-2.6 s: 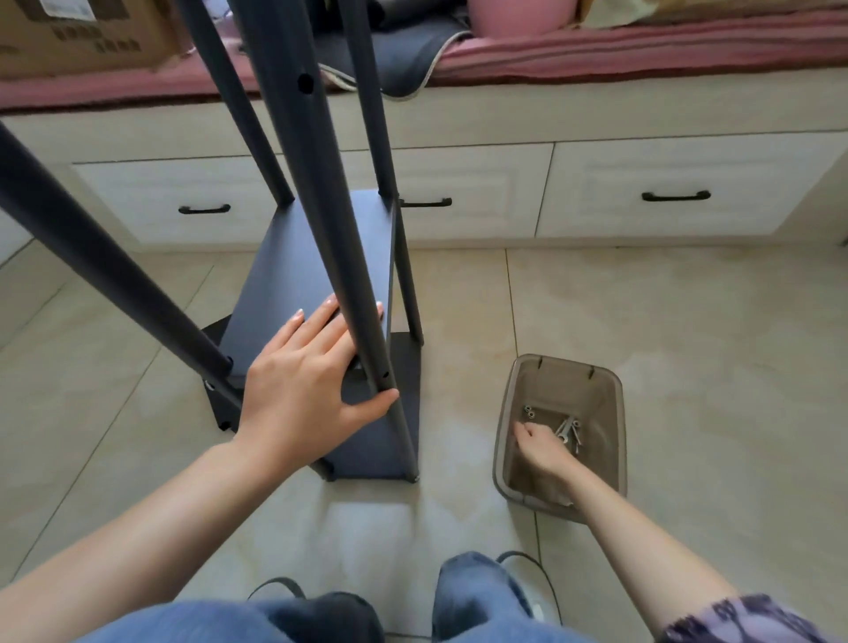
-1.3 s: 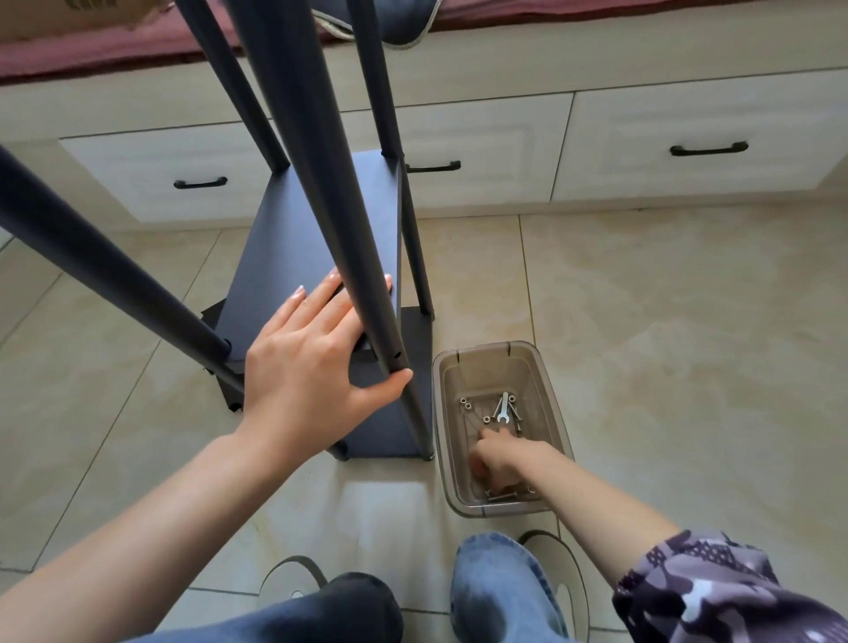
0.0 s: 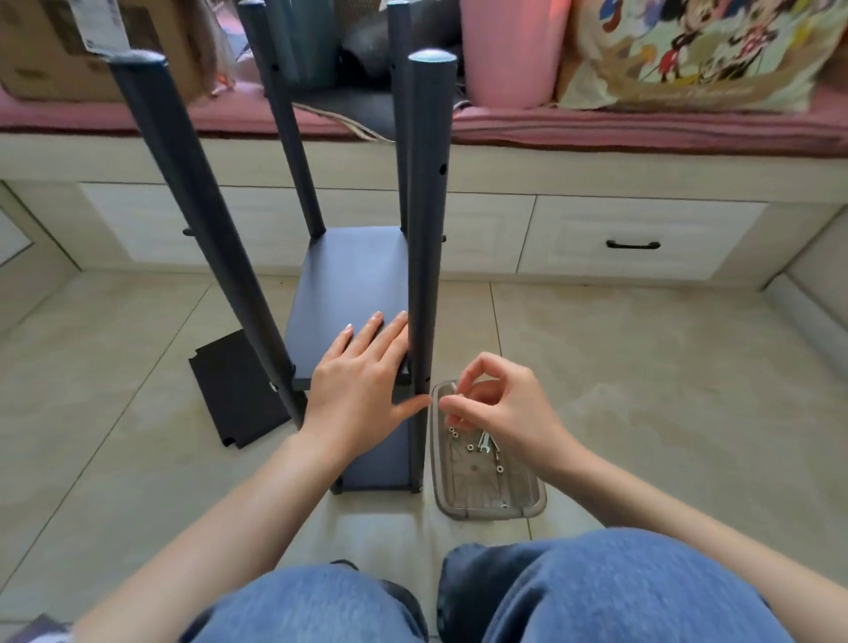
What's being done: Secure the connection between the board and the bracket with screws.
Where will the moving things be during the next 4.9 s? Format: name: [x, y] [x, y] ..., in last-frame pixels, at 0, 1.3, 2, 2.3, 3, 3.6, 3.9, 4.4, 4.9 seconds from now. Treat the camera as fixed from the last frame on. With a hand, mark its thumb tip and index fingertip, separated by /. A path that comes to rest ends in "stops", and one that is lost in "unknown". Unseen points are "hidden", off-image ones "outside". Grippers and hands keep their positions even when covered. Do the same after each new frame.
dark metal shelf rack: [355, 298] [336, 309] [343, 310] stops
left hand: [427, 399]/[404, 324] [367, 388]/[372, 401] [396, 363]/[401, 378] [394, 365]/[411, 373] stops
right hand: [441, 401]/[463, 398] [436, 393]/[442, 393] [431, 395]/[441, 399] [428, 397]/[436, 396] [429, 397]/[436, 394] [427, 389]/[433, 390] [423, 387]/[431, 387] stops

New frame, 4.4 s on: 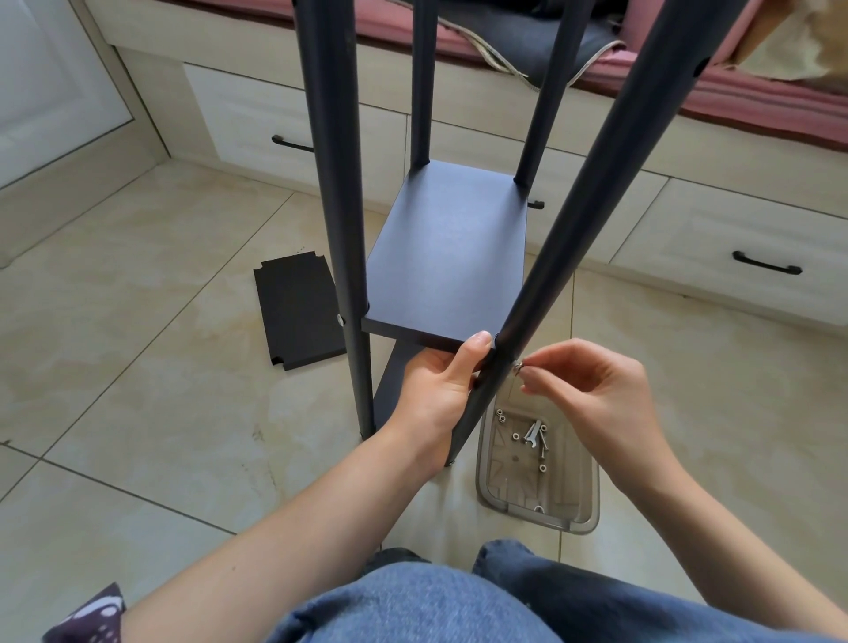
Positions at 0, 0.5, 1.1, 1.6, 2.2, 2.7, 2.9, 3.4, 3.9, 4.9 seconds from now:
left hand: [485, 331]/[504, 351] [483, 331]/[501, 349] [488, 332]/[507, 351] [485, 333]/[503, 348] [480, 336]/[498, 348] [488, 335]/[445, 378] [503, 346]/[477, 360] [514, 359]/[496, 312] [505, 351]/[490, 313] [501, 349]/[487, 308]
right hand: [521, 372]/[524, 368] [519, 367]/[522, 366] [521, 369]/[525, 370] [524, 348]/[529, 351] [515, 363]/[524, 359] [513, 363]/[517, 368] [513, 361]/[523, 369] [541, 362]/[539, 361] [524, 428]/[523, 424] [516, 421]/[520, 417]

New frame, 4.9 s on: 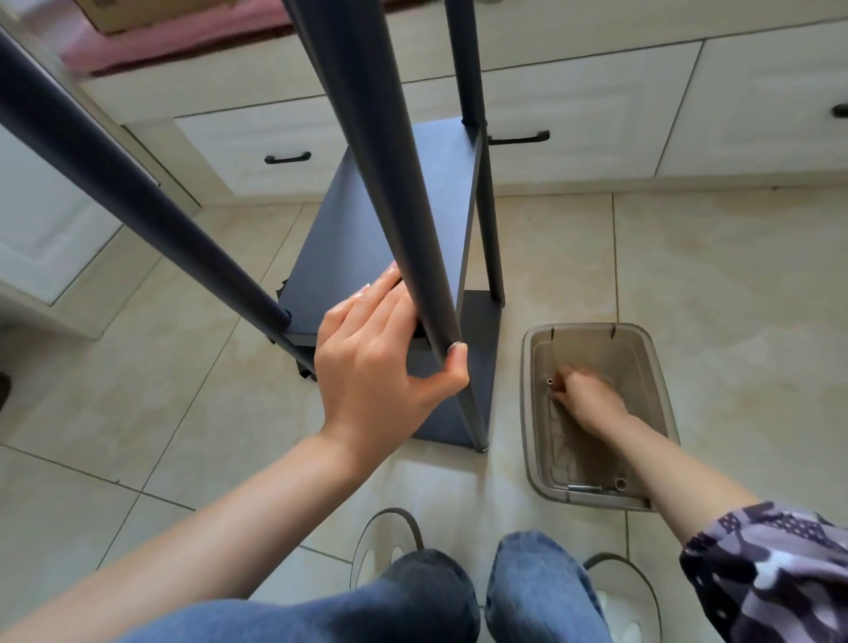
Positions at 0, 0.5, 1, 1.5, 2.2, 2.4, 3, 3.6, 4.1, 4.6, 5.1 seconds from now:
dark metal shelf rack: [378, 239] [380, 235] [372, 240] [286, 249] [186, 343] [183, 367] [202, 385] [227, 392] [225, 390] stops
left hand: [450, 330]/[429, 287] [453, 331]/[436, 284] [453, 339]/[433, 286] [348, 331]/[330, 274] [205, 427]/[191, 381] [193, 449]/[191, 405] [213, 469]/[213, 430] [229, 490]/[228, 455] [230, 489]/[230, 457] [229, 485]/[230, 459] [220, 480]/[192, 452]
right hand: [554, 391]/[561, 385] [576, 385]/[577, 377] [473, 330]/[467, 345] [393, 319]/[396, 336] [283, 371]/[287, 376] [269, 385]/[272, 389] [269, 402]/[271, 405] [285, 423]/[278, 432] [211, 448]/[240, 464] [216, 445]/[238, 462] [215, 441]/[253, 444]

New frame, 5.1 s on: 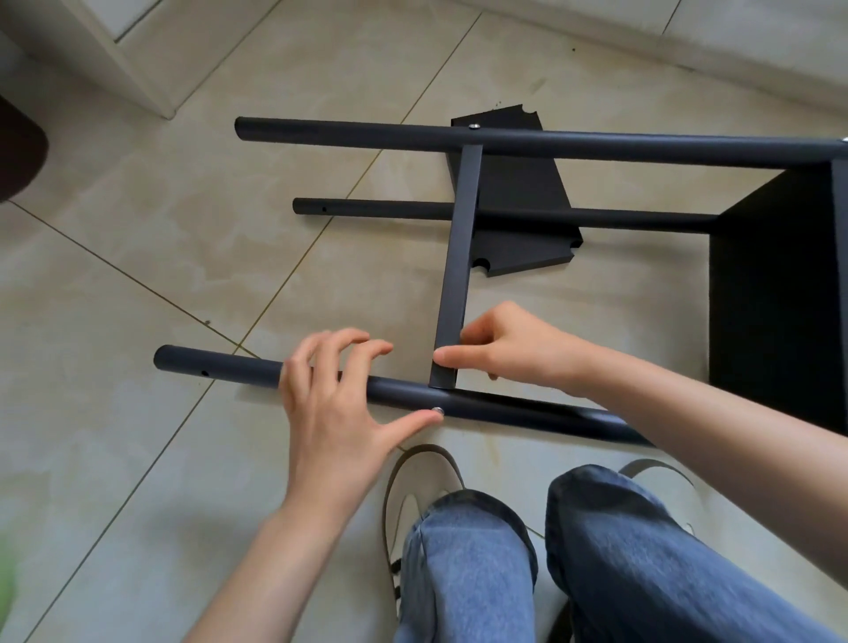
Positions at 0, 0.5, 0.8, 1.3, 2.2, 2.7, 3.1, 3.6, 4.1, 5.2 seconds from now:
dark metal shelf rack: [458, 268] [465, 265] stops
left hand: [442, 409]/[384, 348] [448, 410]/[418, 392] [450, 415]/[431, 358] [453, 411]/[470, 312] [454, 410]/[479, 324] [454, 409]/[479, 331] [459, 407]/[484, 292] [458, 408]/[486, 300] stops
right hand: [428, 347]/[481, 368] [438, 304]/[495, 325] [438, 305]/[495, 328] [494, 352]/[469, 353] [488, 370]/[475, 366] [462, 362]/[456, 356] [451, 363]/[454, 360] [450, 375]/[455, 385] [444, 380]/[472, 388] [452, 379]/[456, 385]

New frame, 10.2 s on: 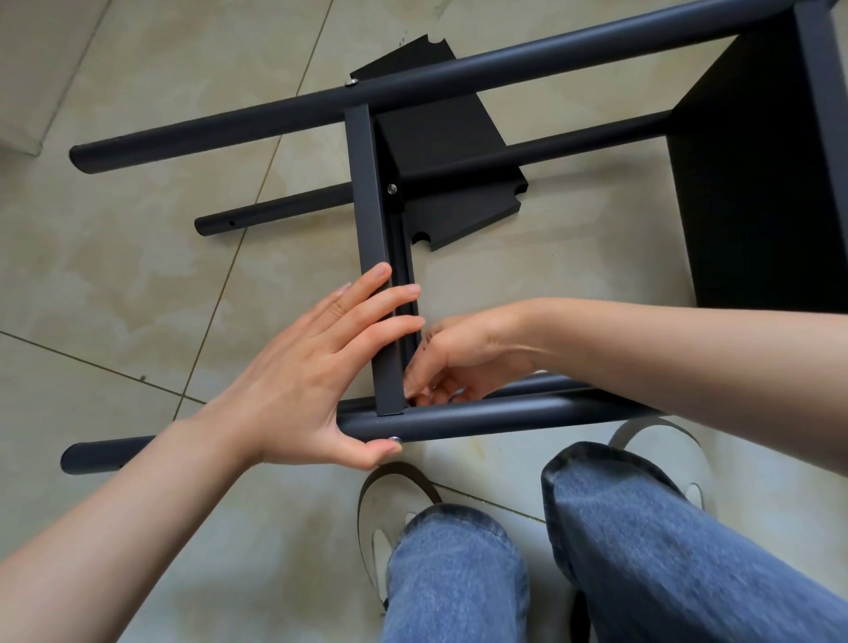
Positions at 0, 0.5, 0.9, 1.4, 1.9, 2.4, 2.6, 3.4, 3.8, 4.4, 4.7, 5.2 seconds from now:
dark metal shelf rack: [380, 257] [379, 257] [381, 258] [381, 265] [386, 282] [387, 270] [390, 260] hidden hidden hidden hidden hidden
silver screw: [395, 439] [395, 438] [395, 437] [395, 438] [394, 441] [396, 425] [400, 408] hidden hidden hidden hidden hidden
left hand: [404, 437]/[418, 315] [403, 436]/[420, 316] [404, 440]/[418, 315] [408, 435]/[421, 302] [380, 444]/[350, 357] [323, 417]/[317, 413] [300, 406]/[301, 405] unknown
right hand: [403, 396]/[411, 401] [402, 398]/[410, 405] [402, 395]/[410, 401] [459, 393]/[459, 398] [518, 433]/[489, 386] [513, 412]/[479, 378] [530, 394]/[496, 364] outside outside unknown

